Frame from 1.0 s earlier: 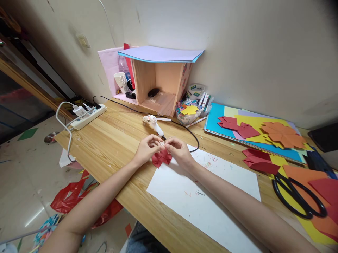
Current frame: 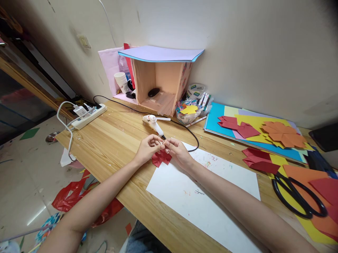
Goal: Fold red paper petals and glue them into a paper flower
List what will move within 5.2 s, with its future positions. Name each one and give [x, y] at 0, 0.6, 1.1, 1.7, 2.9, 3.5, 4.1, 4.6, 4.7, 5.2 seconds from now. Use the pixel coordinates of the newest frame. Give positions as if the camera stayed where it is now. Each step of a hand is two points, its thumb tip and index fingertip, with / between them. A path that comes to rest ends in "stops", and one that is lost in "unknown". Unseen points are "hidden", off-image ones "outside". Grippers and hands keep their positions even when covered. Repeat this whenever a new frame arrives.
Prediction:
left hand: [165, 147]/[162, 142] [164, 146]/[160, 141] [165, 143]/[162, 141] [164, 142]/[163, 142] [163, 143]/[162, 145] [161, 142]/[160, 143] [162, 143]/[162, 142] [162, 143]/[162, 142] [162, 142]/[162, 142] [153, 136]/[163, 148]
right hand: [166, 142]/[164, 146] [165, 145]/[163, 144] [165, 142]/[163, 147] [165, 142]/[164, 144] [168, 137]/[167, 139] [172, 134]/[172, 134] [188, 101]/[186, 101] [189, 103]/[188, 102] [192, 99]/[187, 100] [162, 142]/[158, 139]

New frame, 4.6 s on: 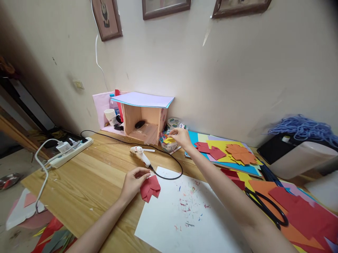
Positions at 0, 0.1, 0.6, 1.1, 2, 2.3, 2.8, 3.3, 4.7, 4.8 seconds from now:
left hand: [150, 174]/[150, 173] [150, 173]/[150, 173] [141, 168]/[151, 180] [145, 170]/[156, 184] [147, 170]/[157, 187] [147, 170]/[156, 187] [148, 172]/[156, 185] [149, 170]/[158, 184] [143, 169]/[146, 170] [149, 179]/[149, 174]
right hand: [170, 135]/[169, 134] [172, 132]/[169, 133] [150, 173]/[146, 170] [150, 173]/[146, 173] [152, 172]/[150, 173] [151, 174]/[147, 173] [152, 174]/[151, 177] [153, 173]/[153, 175] [162, 159]/[159, 162] [164, 161]/[162, 162]

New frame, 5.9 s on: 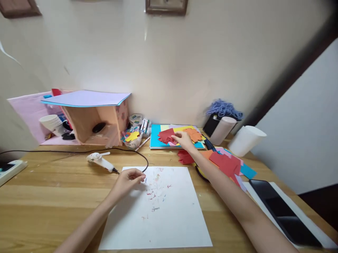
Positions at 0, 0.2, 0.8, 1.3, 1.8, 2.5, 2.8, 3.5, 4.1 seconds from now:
red folded paper petal: [185, 157] [185, 157] [177, 159] [137, 175] [97, 193] [89, 192] stops
white hot glue gun: [100, 161] [100, 161] [100, 161] [100, 161] [100, 161] [110, 164] [109, 170] stops
left hand: [145, 176]/[144, 179] [162, 174]/[163, 175] [171, 154]/[169, 152] [135, 172]/[136, 171] [92, 183]/[95, 187] [80, 185]/[83, 190] stops
right hand: [171, 136]/[171, 138] [176, 133]/[177, 133] [185, 160]/[183, 161] [147, 178]/[142, 181] [120, 164]/[120, 159] [110, 168]/[111, 178] [108, 175]/[110, 182] [107, 175]/[113, 185] [107, 176]/[116, 186]

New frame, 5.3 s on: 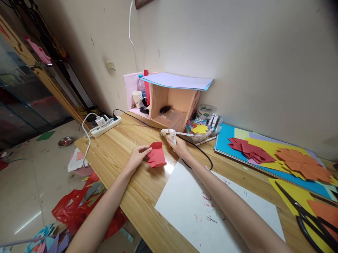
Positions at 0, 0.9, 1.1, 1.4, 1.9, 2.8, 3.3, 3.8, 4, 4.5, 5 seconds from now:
red folded paper petal: [156, 155] [159, 160] [160, 160] [160, 161] [164, 163] [164, 163] [164, 162] [164, 164] [164, 165] [164, 167] [163, 170]
left hand: [153, 149]/[153, 148] [157, 150]/[159, 149] [155, 147]/[159, 151] [156, 149]/[159, 150] [159, 154]/[161, 153] [164, 159]/[161, 151] [163, 158]/[160, 152] [165, 160]/[162, 155] [165, 159]/[162, 158] [164, 158]/[163, 160] [165, 160]/[162, 165]
right hand: [169, 140]/[168, 141] [168, 157]/[169, 150] [168, 157]/[168, 149] [168, 158]/[166, 152] [173, 154]/[165, 154] [166, 159]/[166, 154] [167, 157]/[165, 160] [168, 156]/[166, 159] [168, 156]/[167, 158] [170, 154]/[169, 160] [168, 159]/[168, 161]

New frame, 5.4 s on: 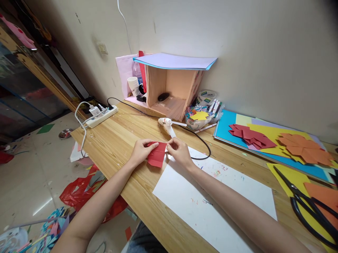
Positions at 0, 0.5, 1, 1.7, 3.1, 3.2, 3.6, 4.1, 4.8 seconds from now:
red folded paper petal: [156, 155] [157, 146] [156, 141] [154, 150] [148, 149] [148, 149] [149, 149] [148, 148] [147, 146]
white hot glue gun: [167, 126] [167, 126] [167, 126] [167, 126] [165, 137] stops
left hand: [158, 144]/[158, 146] [157, 142]/[154, 138] [152, 139]/[146, 136] [155, 141]/[155, 143] [148, 140]/[148, 142] [148, 140]/[148, 142] [149, 140]/[148, 142] [147, 139]/[146, 141] [144, 138]/[143, 139]
right hand: [167, 145]/[167, 147] [165, 144]/[165, 150] [161, 149]/[163, 144] [175, 135]/[175, 131] [165, 144]/[166, 149] [166, 144]/[165, 148] [165, 144]/[164, 147] stops

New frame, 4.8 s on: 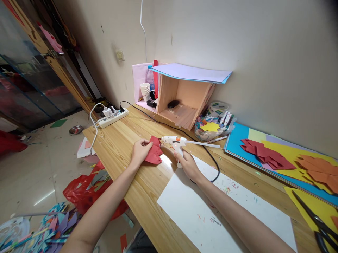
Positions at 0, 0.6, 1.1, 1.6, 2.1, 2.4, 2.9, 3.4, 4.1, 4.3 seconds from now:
red folded paper petal: [154, 151] [155, 151] [162, 153] [172, 156] [171, 155] [169, 155] [168, 155] [164, 155] [168, 157] [168, 158]
white hot glue gun: [176, 145] [180, 133] [176, 134] stops
left hand: [153, 143]/[151, 144] [156, 142]/[153, 144] [161, 144]/[159, 146] [169, 155]/[171, 153] [168, 155]/[172, 154] [167, 154]/[171, 152] [167, 152]/[171, 152] stops
right hand: [176, 151]/[173, 154] [178, 141]/[177, 145] [182, 145]/[183, 138] [183, 150]/[181, 150] [182, 156]/[175, 150] [181, 157]/[173, 152] [179, 159]/[171, 155] [176, 161]/[169, 157] [174, 158]/[174, 161] [174, 158]/[175, 162]

